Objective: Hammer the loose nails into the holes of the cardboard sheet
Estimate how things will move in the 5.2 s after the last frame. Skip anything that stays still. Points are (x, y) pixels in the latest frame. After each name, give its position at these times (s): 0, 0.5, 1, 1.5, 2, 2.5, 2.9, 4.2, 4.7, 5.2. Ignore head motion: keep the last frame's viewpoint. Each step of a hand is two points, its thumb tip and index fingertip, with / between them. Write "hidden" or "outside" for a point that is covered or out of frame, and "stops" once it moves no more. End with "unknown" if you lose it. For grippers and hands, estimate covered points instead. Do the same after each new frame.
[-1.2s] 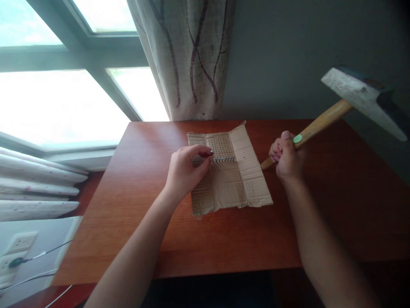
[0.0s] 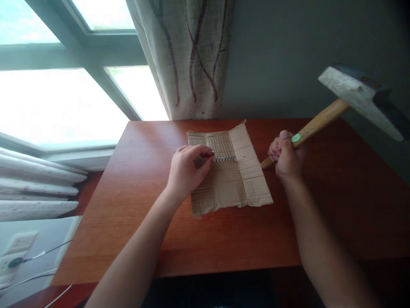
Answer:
wooden-handled hammer: (324, 117) (323, 118) (323, 118) (255, 138) (246, 149) (251, 143) (249, 147) (252, 148) (246, 150) (246, 151)
left hand: (209, 158)/(212, 156) (210, 158)/(213, 158) (210, 158)/(213, 157) (211, 158)/(213, 158) (211, 158)/(213, 160) (211, 159)/(214, 159) (211, 159)/(214, 159) (217, 171)/(213, 156) stops
right hand: (283, 131)/(283, 151) (283, 131)/(283, 152) (283, 131)/(282, 153) (265, 156)/(286, 170) (263, 164)/(288, 177) (263, 161)/(288, 174) (261, 164)/(287, 177) (265, 166)/(287, 178) (260, 167)/(279, 179) (259, 167)/(279, 180)

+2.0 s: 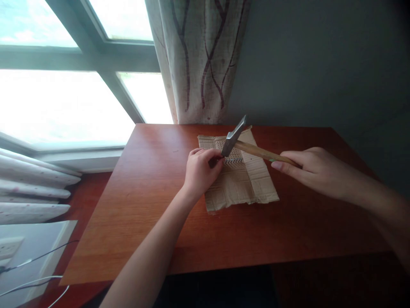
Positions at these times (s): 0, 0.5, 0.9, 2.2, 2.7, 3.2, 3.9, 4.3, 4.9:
left hand: (221, 159)/(223, 160) (221, 159)/(224, 159) (221, 159)/(224, 159) (226, 171)/(223, 157) stops
right hand: (272, 163)/(292, 175) (272, 160)/(292, 173) (270, 163)/(291, 175) (273, 165)/(291, 177) (268, 166)/(284, 178) stops

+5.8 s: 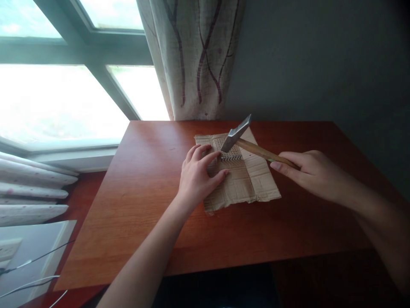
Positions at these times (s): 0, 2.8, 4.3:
wooden-handled hammer: (256, 150) hidden (262, 170)
perforated cardboard sheet: (236, 169) (236, 169) (238, 178)
left hand: (224, 170)/(221, 154) (219, 163)/(213, 147) (211, 160)/(211, 160)

